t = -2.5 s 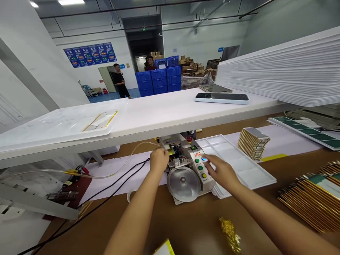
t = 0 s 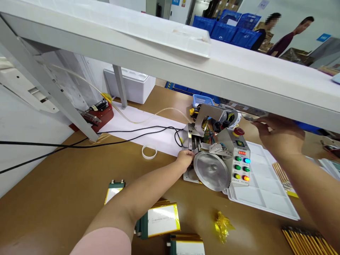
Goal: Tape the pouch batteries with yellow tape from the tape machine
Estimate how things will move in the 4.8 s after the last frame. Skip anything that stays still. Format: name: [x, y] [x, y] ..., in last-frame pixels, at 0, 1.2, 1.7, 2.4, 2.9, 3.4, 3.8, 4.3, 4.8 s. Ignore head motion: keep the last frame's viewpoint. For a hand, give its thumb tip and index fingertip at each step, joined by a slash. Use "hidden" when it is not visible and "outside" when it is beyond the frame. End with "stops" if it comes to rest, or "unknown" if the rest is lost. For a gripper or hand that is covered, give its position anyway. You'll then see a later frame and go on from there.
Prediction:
hinged metal cover of the tape machine: [211, 117] hidden hidden [209, 118] [208, 117] [209, 115] [210, 112] [220, 112] [226, 110]
left hand: [195, 158]/[196, 156] [203, 162]/[204, 161] [202, 163]/[202, 162] [200, 161]/[200, 159] [198, 154]/[194, 153] [201, 146]/[192, 143] [201, 152]/[194, 147] [202, 155]/[207, 150] [204, 148]/[206, 150]

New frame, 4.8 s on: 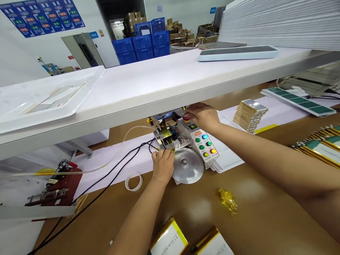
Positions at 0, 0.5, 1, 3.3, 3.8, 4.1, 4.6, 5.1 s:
hinged metal cover of the tape machine: [165, 116] [168, 115] [167, 118] [169, 126] stops
left hand: [170, 156]/[174, 155] [175, 158]/[180, 160] [180, 156]/[185, 157] unknown
right hand: [187, 113]/[185, 113] [188, 114]/[185, 113] [188, 114]/[184, 113] [224, 166]/[207, 154] [234, 177]/[221, 161] [228, 181]/[216, 166] [244, 192]/[236, 174] [246, 202]/[237, 183]

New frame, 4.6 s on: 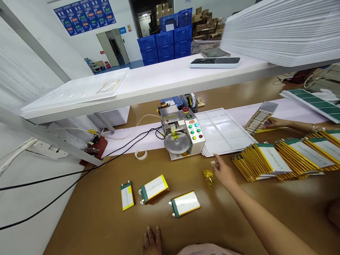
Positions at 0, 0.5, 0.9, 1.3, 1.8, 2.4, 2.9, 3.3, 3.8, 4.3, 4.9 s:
strip of yellow tape: [175, 136] [175, 136] [175, 136] [175, 136] [175, 136] [175, 136] [171, 138] [173, 140] [172, 140] [172, 141] [162, 132]
left hand: outside/[157, 228] outside/[157, 226] outside/[157, 225] outside/[157, 225] outside/[158, 226] [166, 242]/[160, 230] [165, 134]/[164, 136] [166, 134]/[166, 135] [165, 135]/[167, 135] [170, 137]/[173, 139] [160, 129]/[160, 129]
right hand: [215, 166]/[214, 154] [214, 172]/[213, 160] [213, 176]/[211, 165] [212, 177]/[210, 167] [212, 180]/[209, 170] [212, 182]/[209, 172] [222, 189]/[221, 179] [226, 192]/[227, 183] [227, 193]/[228, 184] [230, 196]/[230, 187] [231, 198]/[230, 188]

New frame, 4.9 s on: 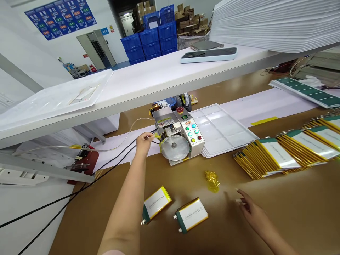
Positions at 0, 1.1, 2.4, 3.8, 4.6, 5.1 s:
strip of yellow tape: [158, 137] [159, 137] [166, 140] [162, 138] [161, 142] [158, 141]
left hand: [154, 136]/[154, 137] [158, 134]/[158, 135] [167, 138]/[167, 138] [160, 136]/[160, 136] [161, 141]/[161, 142] [158, 136]/[157, 137]
right hand: [240, 202]/[237, 191] [240, 205]/[237, 194] [237, 205]/[234, 195] [240, 207]/[236, 195] [221, 176]/[218, 167] [208, 145]/[202, 136]

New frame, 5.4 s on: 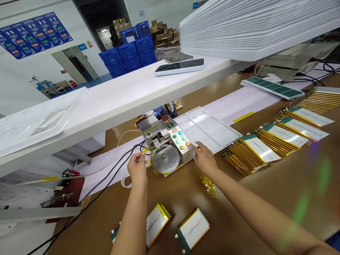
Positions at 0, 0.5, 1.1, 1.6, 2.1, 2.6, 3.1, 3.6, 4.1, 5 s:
strip of yellow tape: [148, 155] [151, 152] [149, 156] [146, 161] [147, 161] [148, 162] [152, 158] [192, 203] [200, 239] [217, 252]
left hand: [144, 152]/[144, 154] [151, 151]/[151, 152] [146, 151]/[147, 143] [142, 153]/[147, 145] [141, 150]/[146, 144] [140, 153]/[148, 146] [139, 157]/[149, 148] [181, 203]/[184, 194] outside/[199, 235] outside/[189, 234]
right hand: [198, 154]/[190, 145] [156, 157]/[153, 148] [151, 150]/[154, 152] [145, 154]/[147, 157] [142, 154]/[141, 156] [152, 152]/[151, 155] [165, 147]/[165, 149] [193, 201]/[195, 200] [208, 221]/[204, 212] outside

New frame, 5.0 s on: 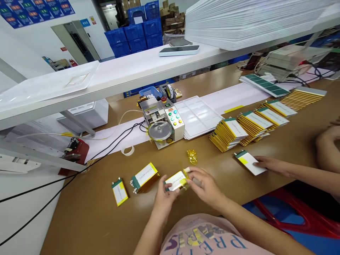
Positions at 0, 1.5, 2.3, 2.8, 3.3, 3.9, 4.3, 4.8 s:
crumpled wad of yellow tape: [192, 156] [192, 156] [190, 153] [189, 156] [186, 175] [187, 191] [201, 216] hidden
left hand: [180, 188]/[169, 175] [184, 189]/[182, 186] [180, 196]/[179, 191] [183, 195]/[183, 189] [190, 176]/[183, 169] [191, 185]/[186, 183] [213, 215]/[207, 206] [208, 216]/[209, 197]
right hand: [189, 181]/[189, 183] [185, 134]/[181, 127] [193, 149]/[190, 146] [191, 158]/[189, 154] [192, 179]/[187, 176] [198, 201]/[195, 169] [199, 198]/[201, 182] [200, 199]/[203, 186]

